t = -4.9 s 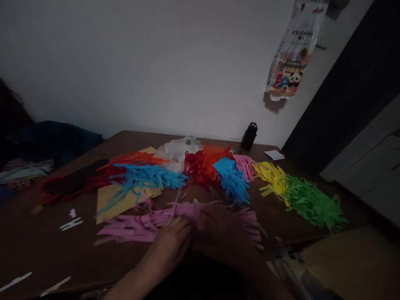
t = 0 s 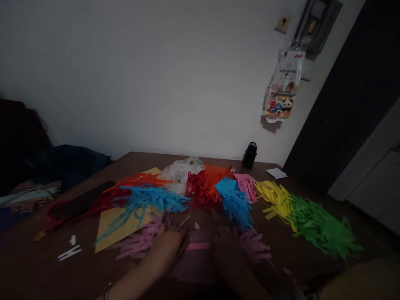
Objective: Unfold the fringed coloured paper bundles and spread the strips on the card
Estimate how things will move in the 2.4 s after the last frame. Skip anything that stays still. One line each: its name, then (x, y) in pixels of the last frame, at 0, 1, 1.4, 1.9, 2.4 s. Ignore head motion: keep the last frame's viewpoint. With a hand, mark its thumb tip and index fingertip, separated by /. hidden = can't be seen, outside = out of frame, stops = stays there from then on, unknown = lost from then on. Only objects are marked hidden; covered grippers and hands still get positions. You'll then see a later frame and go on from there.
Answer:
pink fringed paper sheet: (198, 246) (196, 245) (199, 246) (198, 236) (201, 207)
left hand: (184, 238)/(187, 243) (189, 244)/(191, 250) (186, 242)/(191, 243) (197, 241)/(200, 244) (192, 247)/(206, 239)
right hand: (216, 242)/(212, 243) (198, 245)/(200, 243) (217, 243)/(214, 244) (201, 243)/(197, 246) (219, 205)/(218, 209)

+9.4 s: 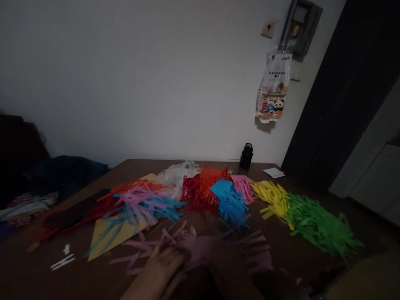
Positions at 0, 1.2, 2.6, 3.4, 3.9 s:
left hand: (182, 272)/(188, 268) (182, 236)/(188, 231) (181, 238)/(181, 243) (182, 253)/(187, 258) (183, 252)/(189, 255)
right hand: (212, 262)/(208, 266) (202, 253)/(203, 258) (202, 246)/(201, 254) (216, 249)/(213, 254) (207, 246)/(207, 249)

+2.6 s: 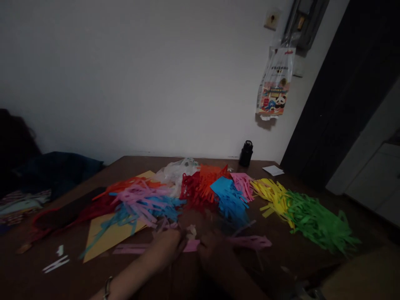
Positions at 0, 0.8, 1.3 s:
pink fringed paper sheet: (193, 245) (199, 252) (196, 250)
left hand: (180, 237)/(181, 241) (182, 252)/(187, 257) (183, 251)/(189, 254)
right hand: (202, 245)/(201, 252) (216, 248)/(214, 253) (208, 245)/(207, 247)

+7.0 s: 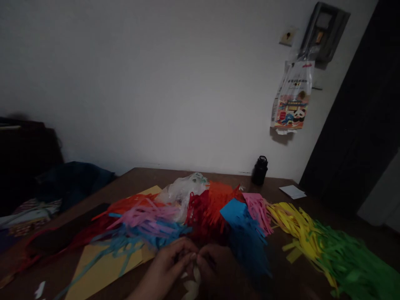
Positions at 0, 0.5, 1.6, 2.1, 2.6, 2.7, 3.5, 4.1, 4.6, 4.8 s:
yellow fringed paper bundle: (297, 227) (297, 227) (297, 227) (297, 227) (298, 222) (296, 228) (286, 228) (283, 229) (287, 228) (287, 224)
right hand: (198, 258)/(196, 269) (198, 261)/(198, 271) (258, 259)/(258, 233) (365, 261)/(350, 245) (334, 246)/(328, 246) (329, 247)/(325, 243) (295, 225)/(295, 230) (283, 236)/(287, 235) (299, 229)/(297, 230) (293, 236)/(289, 236)

